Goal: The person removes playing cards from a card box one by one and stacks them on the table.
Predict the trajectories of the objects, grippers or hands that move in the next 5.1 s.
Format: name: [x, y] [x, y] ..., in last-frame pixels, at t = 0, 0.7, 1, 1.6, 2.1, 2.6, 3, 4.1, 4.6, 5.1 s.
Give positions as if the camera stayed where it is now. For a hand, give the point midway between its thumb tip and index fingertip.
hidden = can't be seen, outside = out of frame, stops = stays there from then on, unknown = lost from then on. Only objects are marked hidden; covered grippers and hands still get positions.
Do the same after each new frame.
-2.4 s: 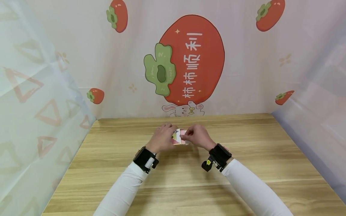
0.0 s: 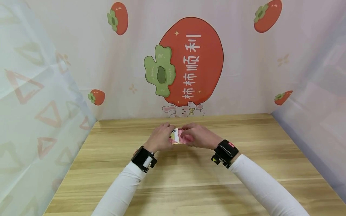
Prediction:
playing card box: [174, 136] [173, 137] [172, 136] [171, 134] stops
pink-backed playing card: [183, 136] [184, 137] [185, 136] [191, 129] [194, 128] [193, 130] stops
left hand: [172, 138] [172, 139] [170, 138] [165, 137] stops
right hand: [181, 143] [182, 143] [184, 142] [191, 137] [192, 134] [191, 136] [192, 138] stops

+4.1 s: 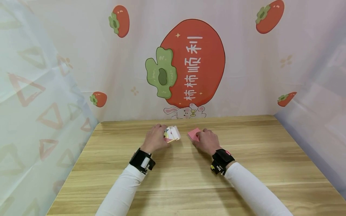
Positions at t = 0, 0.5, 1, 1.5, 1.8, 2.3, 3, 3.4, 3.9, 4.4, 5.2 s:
playing card box: [170, 134] [170, 134] [170, 135] [170, 135] [171, 135] [173, 136] [177, 137] [178, 138] [179, 139] [179, 139] [176, 138]
left hand: [166, 137] [166, 138] [166, 138] [166, 138] [167, 138] [168, 138] [174, 139] [176, 140] [177, 140] [178, 141] [174, 140]
right hand: [193, 140] [193, 140] [193, 141] [192, 139] [194, 135] [194, 133] [182, 134] [180, 138] [181, 139] [183, 140] [189, 139]

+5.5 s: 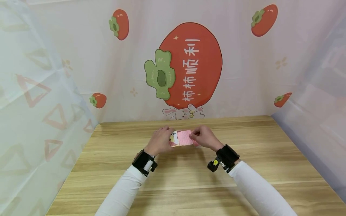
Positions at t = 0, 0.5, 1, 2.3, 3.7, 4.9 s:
pink-backed playing card: [185, 137] [185, 138] [183, 140] [183, 139] [194, 131] [192, 134]
right hand: [188, 139] [183, 140] [181, 145] [185, 146] [192, 137] [191, 140]

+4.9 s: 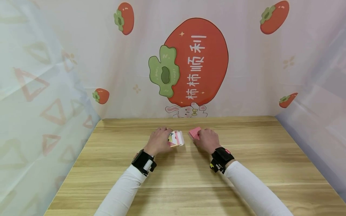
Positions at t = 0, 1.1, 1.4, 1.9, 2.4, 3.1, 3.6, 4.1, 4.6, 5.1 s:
right hand: [194, 139] [195, 141] [195, 141] [194, 141] [194, 140] [195, 141] [195, 138] [190, 133] [180, 140] [181, 143]

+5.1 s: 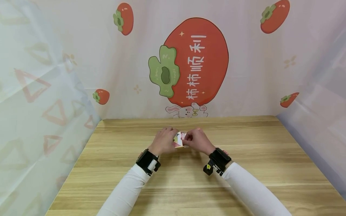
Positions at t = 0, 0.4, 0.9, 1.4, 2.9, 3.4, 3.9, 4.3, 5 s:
pink-backed playing card: [184, 138] [184, 139] [185, 138] [185, 138] [185, 141] [190, 138] [193, 128] [195, 128] [196, 132]
right hand: [181, 143] [183, 144] [189, 141] [188, 137] [185, 147] [190, 143] [192, 134] [194, 134] [194, 138]

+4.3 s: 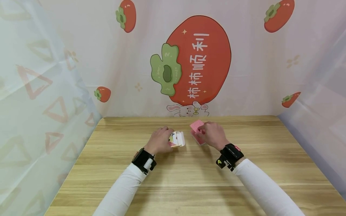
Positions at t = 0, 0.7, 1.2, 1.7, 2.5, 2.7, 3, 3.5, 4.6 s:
right hand: [195, 133] [195, 137] [194, 139] [194, 139] [194, 138] [194, 138] [194, 137] [196, 135] [181, 141]

